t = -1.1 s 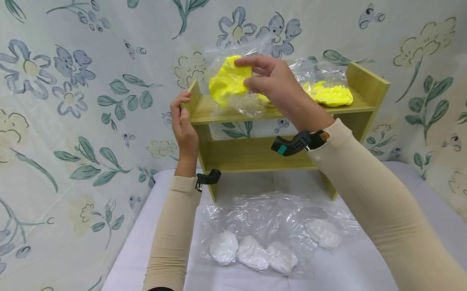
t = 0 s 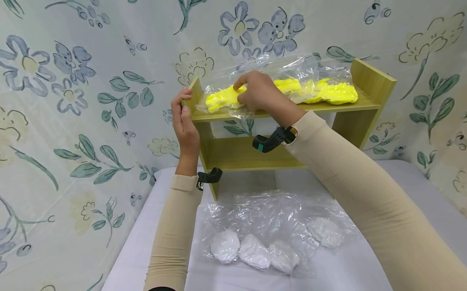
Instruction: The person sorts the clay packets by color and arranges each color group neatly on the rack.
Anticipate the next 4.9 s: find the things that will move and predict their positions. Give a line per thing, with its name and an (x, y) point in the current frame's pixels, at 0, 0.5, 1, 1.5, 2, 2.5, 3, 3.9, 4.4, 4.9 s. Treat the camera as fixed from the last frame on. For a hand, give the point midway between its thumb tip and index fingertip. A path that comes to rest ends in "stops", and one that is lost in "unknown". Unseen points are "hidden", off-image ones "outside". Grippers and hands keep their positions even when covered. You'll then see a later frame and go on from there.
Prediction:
right hand: (242, 93) (249, 82) (258, 88) (289, 115) (321, 156) (336, 188) (355, 218) (354, 239) (342, 230) (346, 225)

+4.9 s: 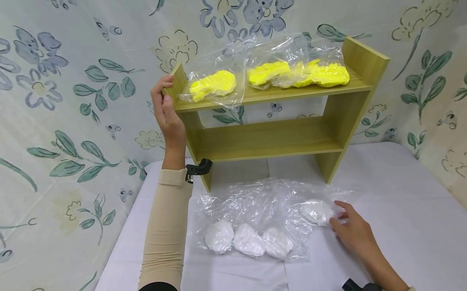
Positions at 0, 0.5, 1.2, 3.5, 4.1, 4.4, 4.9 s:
white clay packet in clear bag: (317, 212) (323, 212) (332, 214) (342, 206) (312, 154) (306, 143) (305, 132)
right hand: (338, 211) (349, 208) (362, 204) (351, 171) (319, 121) (310, 117) (307, 113)

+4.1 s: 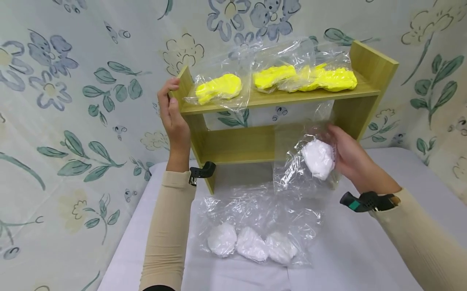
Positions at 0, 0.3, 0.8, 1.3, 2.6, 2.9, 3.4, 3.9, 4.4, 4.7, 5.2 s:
white clay packet in clear bag: (318, 158) (312, 147) (311, 136) stops
right hand: (325, 125) (316, 121) (313, 116) (321, 114) (328, 138) (335, 160) (346, 197) (342, 221) (331, 229) (325, 234) (314, 245)

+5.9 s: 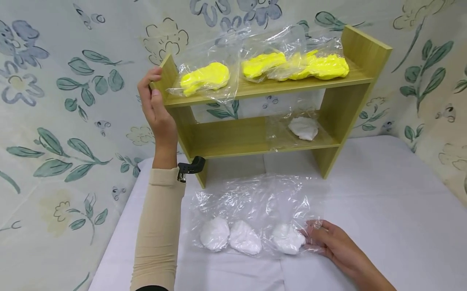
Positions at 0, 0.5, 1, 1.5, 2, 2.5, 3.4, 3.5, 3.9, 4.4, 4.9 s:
white clay packet in clear bag: (287, 238) (296, 240) (299, 238) (301, 235) (310, 231) (312, 220) (279, 166) (276, 160) (267, 145) (261, 133) (262, 134)
right hand: (313, 230) (314, 235) (314, 238) (315, 234) (325, 229) (326, 218) (296, 161) (293, 154) (283, 140) (276, 127) (281, 120)

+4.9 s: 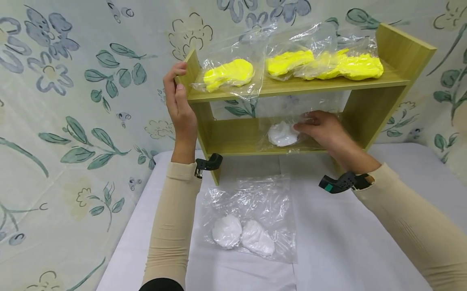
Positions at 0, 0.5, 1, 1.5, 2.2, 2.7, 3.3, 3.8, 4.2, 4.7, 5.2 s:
right hand: (303, 120) (313, 117) (326, 126) (327, 160) (318, 197) (312, 211) (303, 226) (294, 232) (287, 234) (280, 230) (275, 237)

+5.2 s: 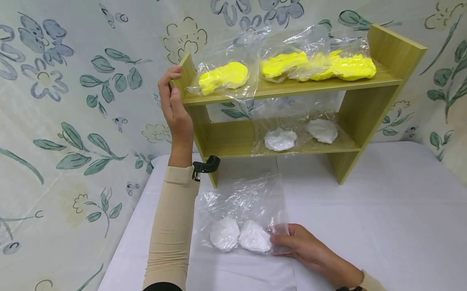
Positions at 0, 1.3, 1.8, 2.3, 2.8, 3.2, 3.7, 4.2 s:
white clay packet in clear bag: (255, 237) (264, 231) (273, 227) (277, 225) (278, 223) (281, 225) (286, 226) (292, 198)
right hand: (274, 238) (281, 231) (290, 229) (296, 226) (298, 229) (302, 230) (310, 229) (322, 207)

